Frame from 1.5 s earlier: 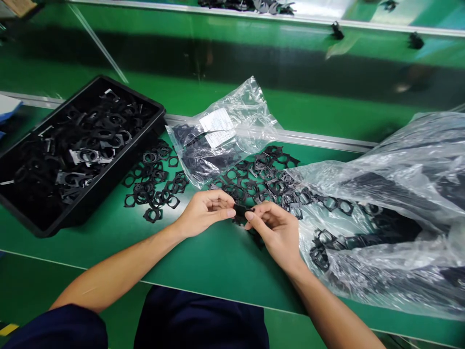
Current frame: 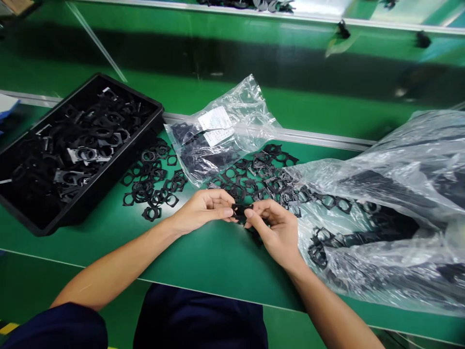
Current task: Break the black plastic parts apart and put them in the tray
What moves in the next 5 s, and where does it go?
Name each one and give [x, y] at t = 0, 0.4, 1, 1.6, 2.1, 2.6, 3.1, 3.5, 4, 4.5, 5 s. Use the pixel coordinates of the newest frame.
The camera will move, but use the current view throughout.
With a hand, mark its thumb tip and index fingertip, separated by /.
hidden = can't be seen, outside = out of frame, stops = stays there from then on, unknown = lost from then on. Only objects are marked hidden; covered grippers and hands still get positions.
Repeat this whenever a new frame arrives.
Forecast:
left hand: [238, 211]/[233, 206] [235, 202]/[233, 200] [238, 209]/[235, 196] [238, 208]/[234, 203] [239, 208]/[234, 205] [237, 211]/[234, 207] [236, 221]/[230, 217] [236, 222]/[236, 216] [238, 207]/[233, 205] [234, 206]/[230, 202] [230, 208]/[231, 209]
right hand: [244, 208]/[249, 215] [243, 207]/[246, 212] [238, 210]/[242, 218] [241, 209]/[240, 216] [239, 212]/[239, 222] [240, 213]/[242, 224] [241, 211]/[240, 225] [239, 210]/[238, 225] [241, 213]/[242, 213] [240, 215]/[242, 207] [244, 215]/[242, 216]

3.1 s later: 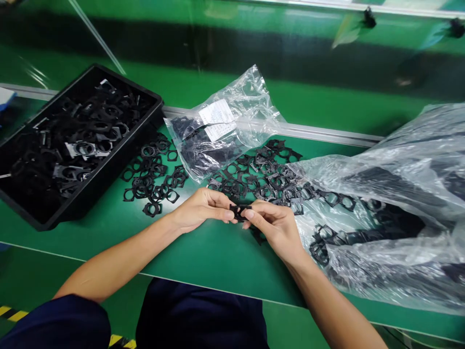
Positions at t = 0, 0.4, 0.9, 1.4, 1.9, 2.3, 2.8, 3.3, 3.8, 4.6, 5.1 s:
black plastic ring-shaped part: hidden hidden hidden hidden hidden hidden hidden hidden [246, 199] [238, 206] [236, 208]
left hand: [238, 218]/[232, 214] [238, 219]/[237, 212] [240, 204]/[235, 201] [235, 203]/[232, 198] [231, 204]/[233, 206] [231, 198]/[233, 198] [70, 114]/[81, 118] [168, 176]/[168, 178] [233, 191]/[235, 192] [234, 199]/[235, 200] [233, 200]/[232, 201]
right hand: [243, 208]/[242, 221] [241, 207]/[239, 222] [243, 210]/[244, 210] [242, 212]/[244, 204] [246, 212]/[245, 213] [247, 206]/[246, 209] [241, 209]/[233, 204] [249, 204]/[247, 209] [253, 199]/[254, 203] [236, 212]/[245, 212] [237, 212]/[243, 212]

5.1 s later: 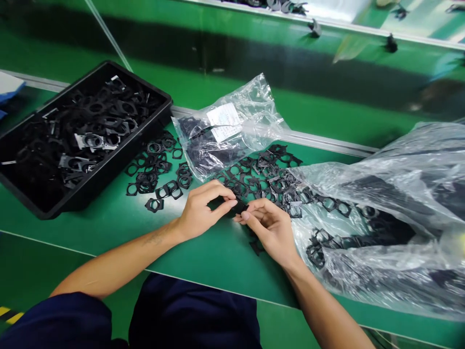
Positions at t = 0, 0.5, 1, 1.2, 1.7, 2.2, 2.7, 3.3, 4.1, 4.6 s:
left hand: [237, 199]/[235, 200] [238, 205]/[236, 201] [237, 203]/[236, 202] [236, 202]/[237, 203] [234, 201]/[239, 200] [237, 204]/[236, 204] [241, 203]/[239, 202] [241, 211]/[237, 211] [241, 202]/[231, 195] [241, 204]/[236, 200]
right hand: [240, 211]/[246, 212] [244, 209]/[246, 213] [245, 212]/[243, 214] [246, 207]/[248, 216] [252, 206]/[253, 200] [248, 209]/[247, 210] [246, 206]/[254, 215] [246, 206]/[251, 217] [235, 213]/[239, 204] [244, 208]/[243, 213]

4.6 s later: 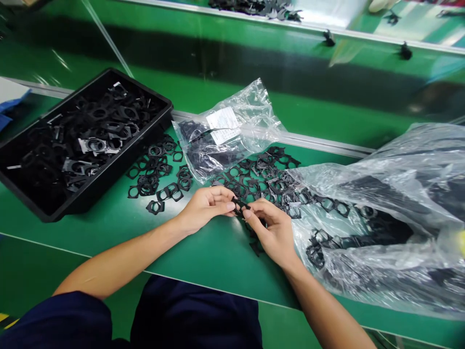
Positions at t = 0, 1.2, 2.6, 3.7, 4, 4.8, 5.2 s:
left hand: [240, 204]/[236, 200] [240, 223]/[239, 217] [237, 206]/[235, 206] [232, 208]/[232, 215] [235, 212]/[237, 216] [240, 206]/[239, 202] [229, 191]/[232, 193]

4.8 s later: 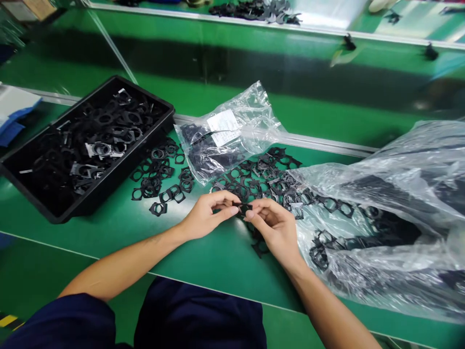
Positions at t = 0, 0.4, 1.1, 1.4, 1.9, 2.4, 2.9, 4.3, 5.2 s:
black plastic ring-shaped part: [244, 208] [237, 201] hidden hidden hidden hidden hidden hidden hidden
black plastic ring-shaped part: hidden hidden hidden [254, 197] [242, 215] [239, 216] [239, 216] [238, 210] [241, 204]
left hand: [240, 208]/[239, 205] [229, 194]/[232, 195] [178, 175]/[173, 173] [190, 189]/[191, 182] [240, 214]/[251, 205] [237, 217]/[243, 207] [238, 218]/[244, 207] [232, 207]/[230, 204] [229, 206]/[236, 206]
right hand: [244, 211]/[246, 210] [244, 209]/[244, 210] [244, 205]/[241, 203] [259, 202]/[251, 200] [250, 204]/[245, 213] [246, 206]/[244, 222] [247, 207]/[242, 220] [242, 214]/[235, 213] [246, 208]/[246, 205]

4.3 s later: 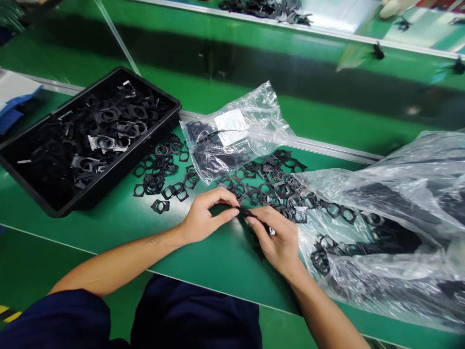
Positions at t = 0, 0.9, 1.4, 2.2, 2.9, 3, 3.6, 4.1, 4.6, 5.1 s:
left hand: [238, 209]/[236, 206] [234, 208]/[242, 208] [238, 213]/[237, 215] [246, 222]/[243, 217] [246, 212]/[238, 212] [247, 213]/[237, 211] [244, 217]/[247, 209] [245, 213]/[238, 207] [244, 213]/[238, 208] [242, 217]/[239, 214]
right hand: [248, 216]/[240, 215] [252, 211]/[252, 207] [249, 219]/[248, 221] [250, 214]/[258, 219] [248, 213]/[255, 218] [249, 212]/[253, 218] [246, 214]/[241, 214] [245, 213]/[243, 218] [246, 216]/[243, 227] [247, 214]/[245, 224]

